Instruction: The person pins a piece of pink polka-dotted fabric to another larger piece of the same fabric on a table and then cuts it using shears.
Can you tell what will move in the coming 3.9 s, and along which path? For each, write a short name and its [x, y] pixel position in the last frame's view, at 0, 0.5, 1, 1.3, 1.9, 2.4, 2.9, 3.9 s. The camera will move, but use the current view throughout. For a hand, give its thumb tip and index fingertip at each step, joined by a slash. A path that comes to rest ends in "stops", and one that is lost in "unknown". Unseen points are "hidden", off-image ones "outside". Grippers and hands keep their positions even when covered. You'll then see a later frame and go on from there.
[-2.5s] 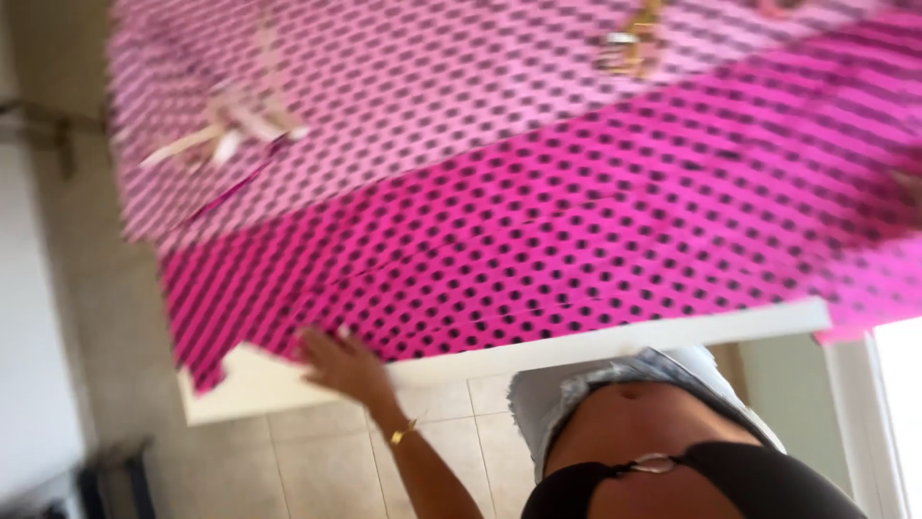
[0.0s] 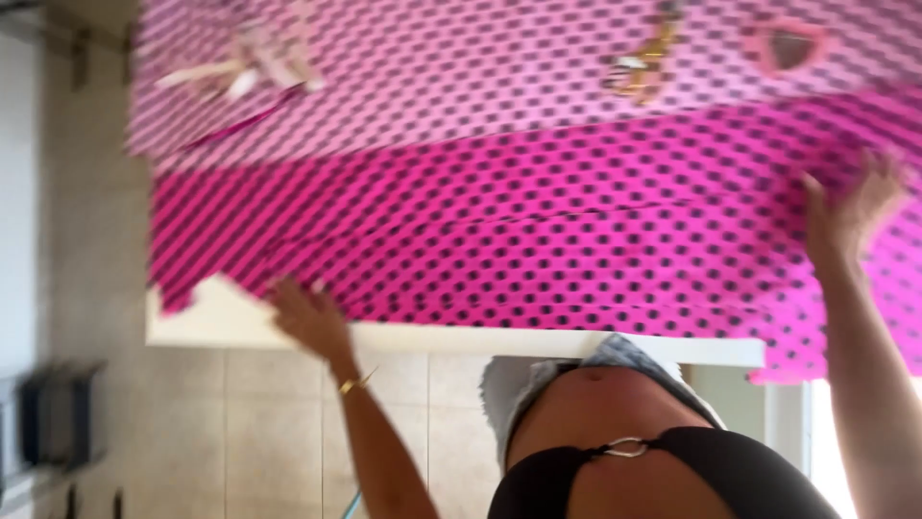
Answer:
pink heart-shaped pin dish: [787, 48] [796, 54] [536, 207] [388, 283] [399, 275] [409, 273] stops
narrow pink polka-dot fabric strip: [598, 259] [598, 259] [598, 259] [598, 259] [598, 259] [598, 259] [598, 259] [462, 265]
left hand: [312, 286]/[278, 277] [315, 286]/[278, 279] [327, 291]/[289, 285] [305, 306]/[280, 288] [288, 287]/[266, 262] [282, 286]/[256, 265] [272, 288]/[247, 268] [293, 262]/[277, 254]
right hand: [808, 177]/[871, 148] [748, 72]/[760, 32] [530, 230]/[524, 169] [420, 312]/[415, 252] [426, 281]/[429, 268] [432, 273]/[428, 269] [415, 274]/[421, 267] [437, 274]/[446, 275]

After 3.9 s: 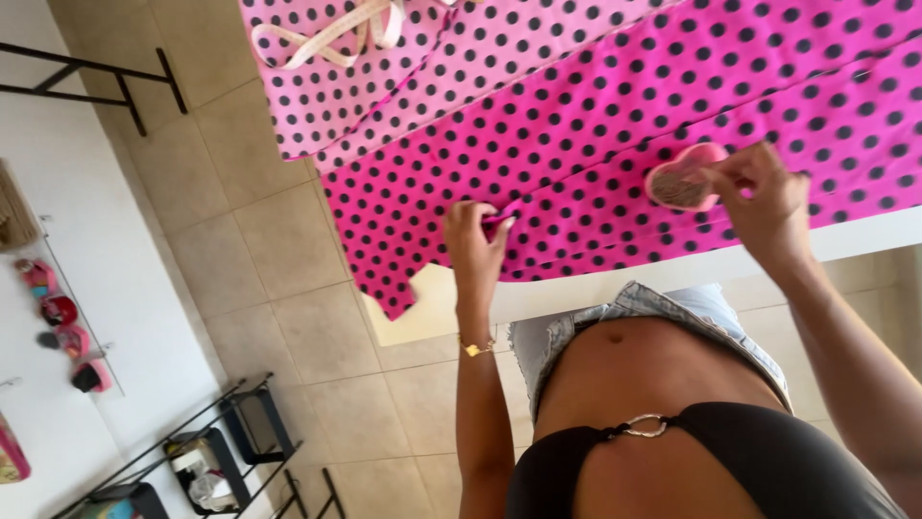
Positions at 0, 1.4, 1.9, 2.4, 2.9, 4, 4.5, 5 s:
narrow pink polka-dot fabric strip: [749, 151] [682, 199] [681, 199] [683, 207] stops
metal sewing pin: [700, 174] [490, 226] [550, 169] [544, 198] [542, 202] hidden hidden [495, 227]
left hand: [514, 218]/[493, 215] [498, 243]/[497, 252] [496, 226]/[469, 205] [518, 252]/[555, 223] [519, 241]/[538, 215] [500, 248]/[480, 221] [498, 249]/[476, 221] [501, 251]/[472, 220]
right hand: [709, 175]/[727, 172] [484, 228]/[491, 223] [556, 163]/[556, 160] [547, 196]/[552, 191] [549, 207]/[547, 199] [510, 219]/[509, 214] [506, 224]/[509, 220] [498, 232]/[513, 222]

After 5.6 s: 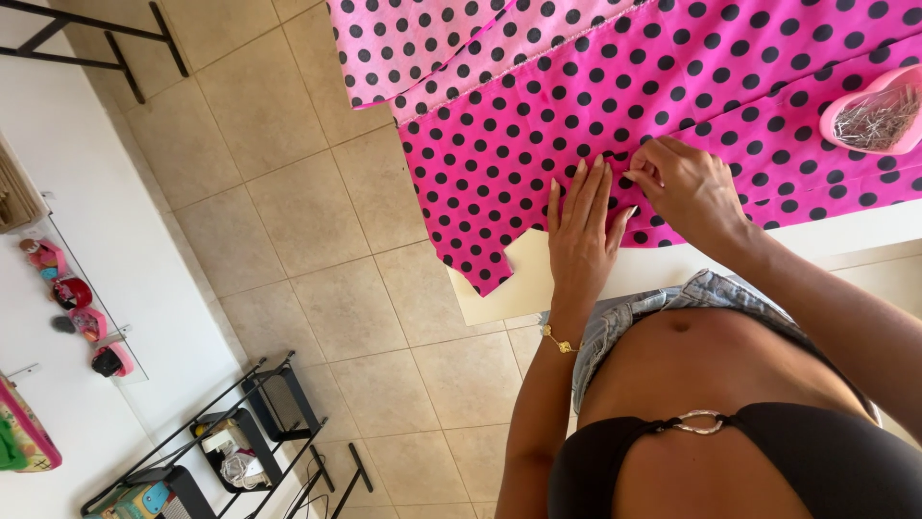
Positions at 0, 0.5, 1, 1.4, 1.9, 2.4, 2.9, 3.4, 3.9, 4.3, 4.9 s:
metal sewing pin: hidden hidden hidden hidden hidden hidden [921, 115] [665, 199] [654, 190] [652, 181] [647, 189]
left hand: [636, 204]/[611, 168] [629, 206]/[614, 169] [619, 200]/[598, 163] [682, 212]/[671, 159] [693, 220]/[677, 161] [694, 221]/[676, 162] [687, 218]/[663, 162] [668, 253]/[659, 206] [657, 255]/[651, 219] [658, 253]/[652, 216] [658, 259]/[647, 223]
right hand: [633, 175]/[639, 166] [633, 176]/[639, 169] [627, 180]/[637, 163] [735, 162]/[735, 147] [889, 126]/outside [866, 142]/[897, 104] outside [676, 206]/[676, 198] [667, 196]/[661, 186] [711, 167]/[660, 191] [681, 188]/[658, 199]

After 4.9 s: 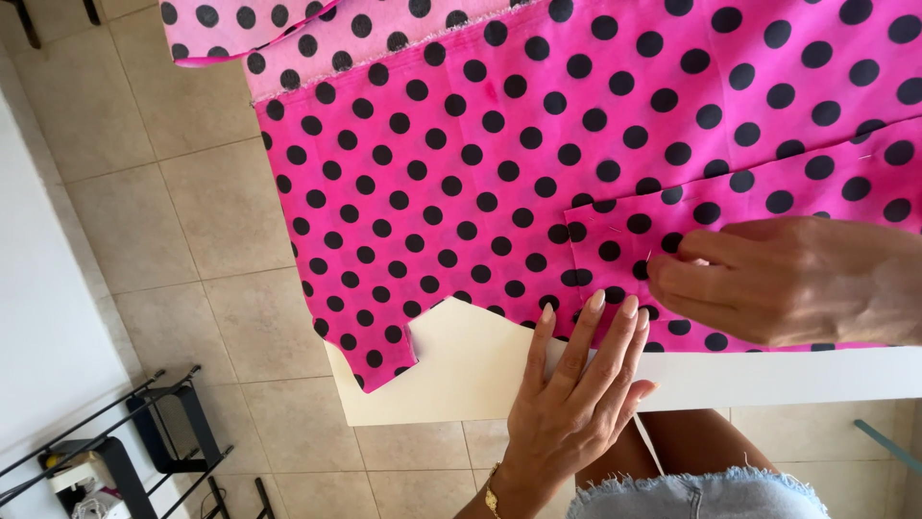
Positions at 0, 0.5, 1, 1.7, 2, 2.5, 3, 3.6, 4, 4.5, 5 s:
metal sewing pin: [648, 259] [654, 270] [643, 263] [767, 247] stops
left hand: [659, 382]/[646, 319] [677, 386]/[654, 309] [657, 382]/[647, 316] [787, 362]/[791, 240] outside outside outside outside outside outside outside
right hand: [697, 264]/[662, 276] [711, 266]/[658, 267] [707, 261]/[653, 251] outside outside outside outside outside outside outside outside

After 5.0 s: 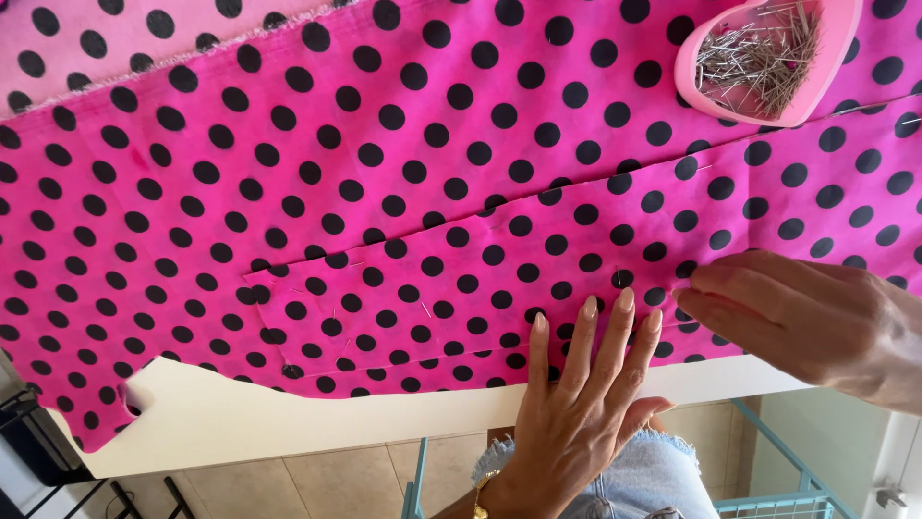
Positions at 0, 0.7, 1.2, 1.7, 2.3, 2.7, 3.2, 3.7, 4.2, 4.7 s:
left hand: [678, 398]/[656, 319] [677, 400]/[658, 321] [677, 399]/[664, 326] [676, 400]/[664, 327] [645, 372]/[650, 320] [603, 316]/[629, 261] [565, 262]/[594, 229] [528, 266]/[578, 223] [526, 265]/[570, 229] [526, 271]/[568, 231]
right hand: [709, 297]/[683, 288] [720, 306]/[687, 297] [706, 334]/[689, 320] [706, 322]/[687, 316] [834, 297]/[850, 280] [765, 311]/[771, 300] [597, 236]/[615, 219] [612, 247]/[605, 246] [581, 238]/[600, 231] [587, 254]/[606, 249]

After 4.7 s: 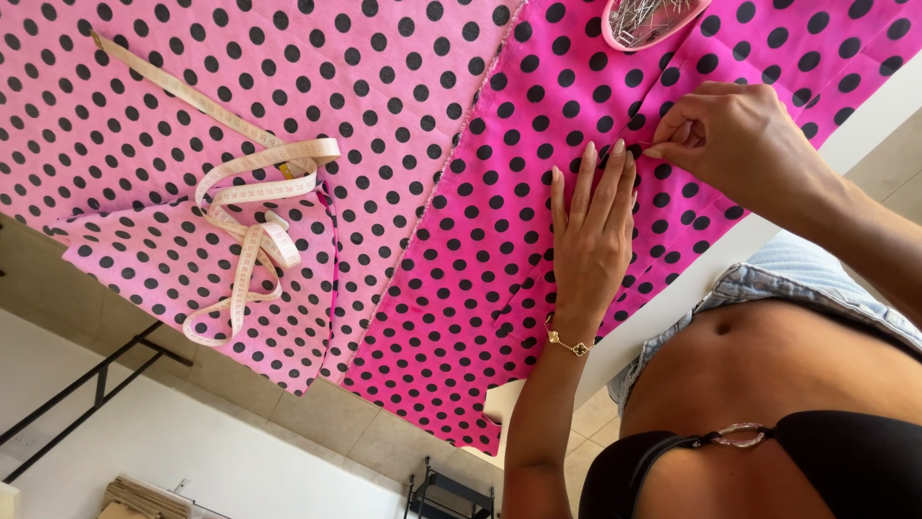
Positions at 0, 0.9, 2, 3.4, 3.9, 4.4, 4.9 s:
left hand: [627, 193]/[630, 157] [626, 195]/[624, 169] [620, 198]/[627, 159] [624, 193]/[624, 159] [708, 189]/[692, 121] [788, 121]/[809, 36] [775, 111]/[781, 31]

